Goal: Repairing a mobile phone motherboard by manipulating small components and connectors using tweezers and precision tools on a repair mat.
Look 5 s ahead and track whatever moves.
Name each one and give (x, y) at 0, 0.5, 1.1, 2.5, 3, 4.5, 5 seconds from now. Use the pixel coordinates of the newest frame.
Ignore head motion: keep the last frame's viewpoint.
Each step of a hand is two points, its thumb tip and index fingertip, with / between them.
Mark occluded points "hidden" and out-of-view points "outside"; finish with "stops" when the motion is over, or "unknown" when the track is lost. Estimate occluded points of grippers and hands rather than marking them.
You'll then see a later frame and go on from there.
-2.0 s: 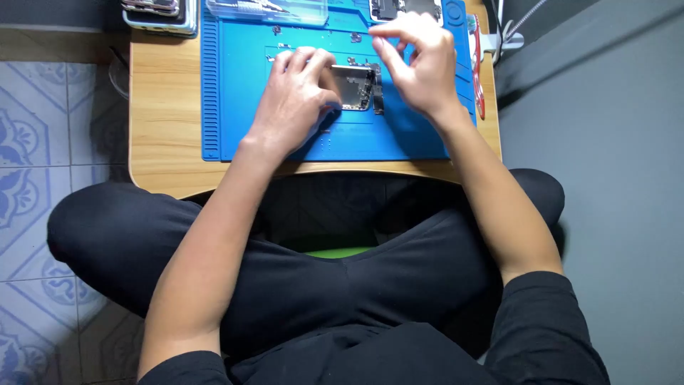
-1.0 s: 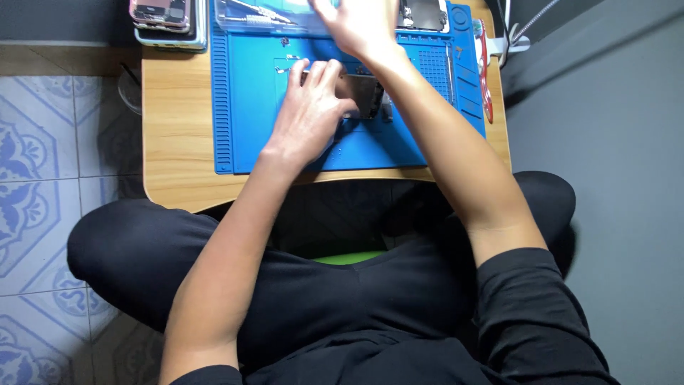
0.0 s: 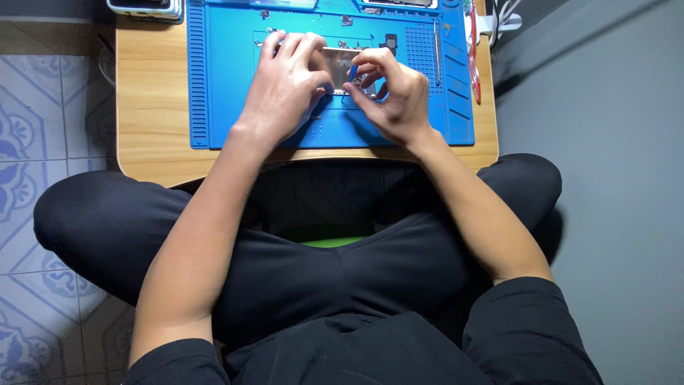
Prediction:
blue precision screwdriver: (354, 73) (353, 65) (351, 61) (348, 55) (344, 42) stops
right hand: (346, 85)/(354, 59) (345, 80)/(361, 44) (340, 77)/(358, 41) (338, 65)/(351, 38) (334, 54)/(342, 31) stops

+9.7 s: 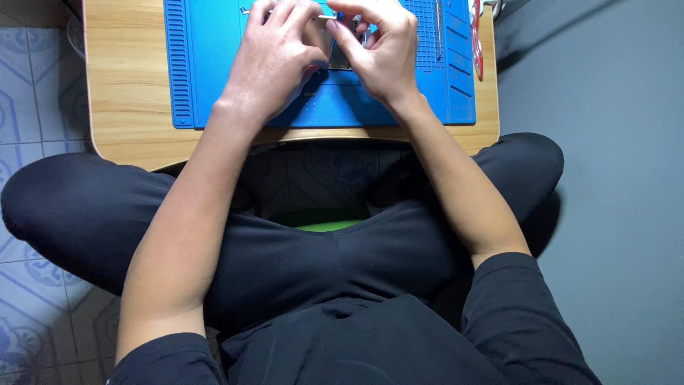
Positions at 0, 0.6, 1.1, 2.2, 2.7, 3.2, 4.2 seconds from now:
blue precision screwdriver: (340, 16) (339, 15) (338, 18) (341, 22) (348, 20) (357, 17) (366, 12)
right hand: (329, 22)/(331, 1) (332, 25)/outside (329, 26)/outside (333, 31)/outside (339, 28)/outside (348, 25)/outside (360, 13)/outside

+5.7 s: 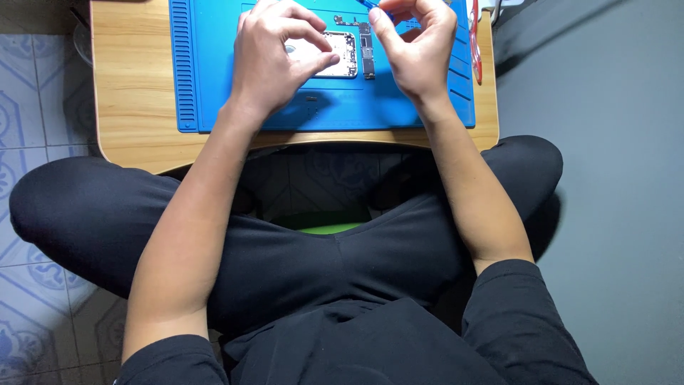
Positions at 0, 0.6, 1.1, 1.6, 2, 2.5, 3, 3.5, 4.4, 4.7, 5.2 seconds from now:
blue precision screwdriver: (371, 5) outside outside outside outside outside outside outside hidden hidden hidden
curved metal tweezers: (432, 31) (432, 31) (432, 31) (432, 31) (432, 31) (432, 31) (432, 31) (432, 31) (430, 32) (430, 32) outside
left hand: (339, 51)/(325, 52) (331, 49)/(322, 52) (318, 17)/(317, 15) (317, 18)/(316, 8) (326, 29)/(317, 27) (322, 34)/(314, 32) (321, 38)/(316, 33) (321, 41)/(317, 35) (325, 38)/(320, 36) (326, 41)/(324, 35) (332, 46)/(327, 41)
right hand: (372, 14)/(378, 8) outside outside outside outside (586, 327)/(539, 333) (605, 278)/(555, 282) (668, 254)/(610, 232) (428, 16)/(429, 14) outside outside

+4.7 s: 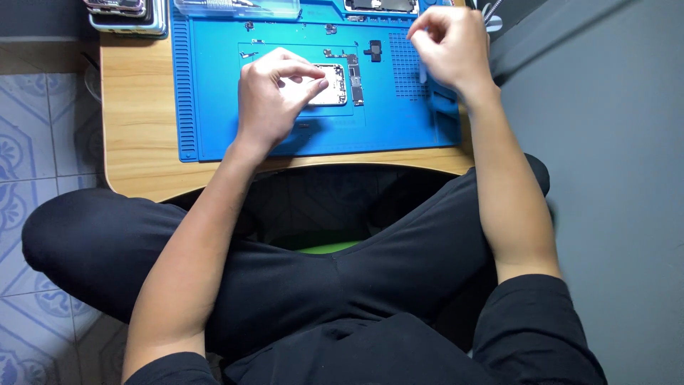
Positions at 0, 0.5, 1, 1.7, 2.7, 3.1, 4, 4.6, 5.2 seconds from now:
curved metal tweezers: (421, 64) (420, 24) (392, 48) (382, 55) (380, 58) (380, 56) (379, 60) (382, 58) outside
left hand: (325, 81)/(322, 76) (330, 85)/(325, 81) (334, 90)/(326, 84) (340, 96)/(330, 90) (340, 97)/(332, 94) (340, 98)/(333, 95) (339, 96)/(331, 93) (337, 91)/(329, 91) (319, 83)/(310, 85)
right hand: (419, 31)/(411, 36) (401, 40)/(404, 31) (378, 53)/(379, 45) (372, 55)/(366, 55) (366, 57)/(362, 57) (364, 58)/(361, 58) (365, 60)/(361, 61) (366, 61)/(362, 65) outside

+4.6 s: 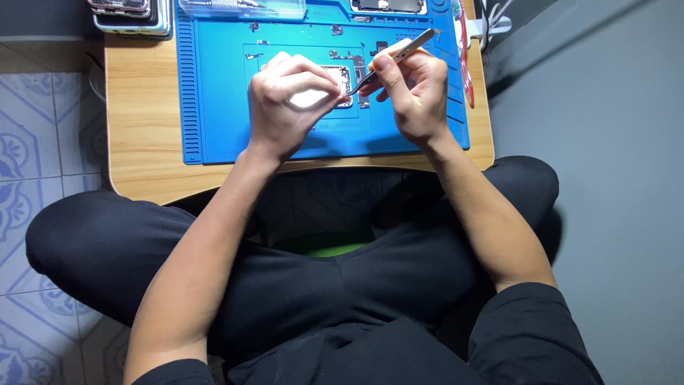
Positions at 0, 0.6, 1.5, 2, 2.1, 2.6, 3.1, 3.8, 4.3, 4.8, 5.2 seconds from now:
curved metal tweezers: (393, 60) outside outside outside outside outside outside (395, 0) (368, 95) (365, 95) (364, 87)
left hand: (346, 93)/(338, 94) (328, 85)/(318, 87) (331, 88)/(317, 92) (331, 90)/(317, 92) (331, 89)/(317, 92) (330, 88)/(317, 91) (330, 89)/(317, 91) (324, 98)/(324, 96) (315, 94)/(322, 87) (317, 89)/(319, 82) (317, 88)/(319, 82)
right hand: (377, 63)/(372, 67) outside outside outside outside outside outside (383, 7)/outside (369, 94)/(361, 88) (368, 96)/(359, 92) (370, 90)/(360, 87)

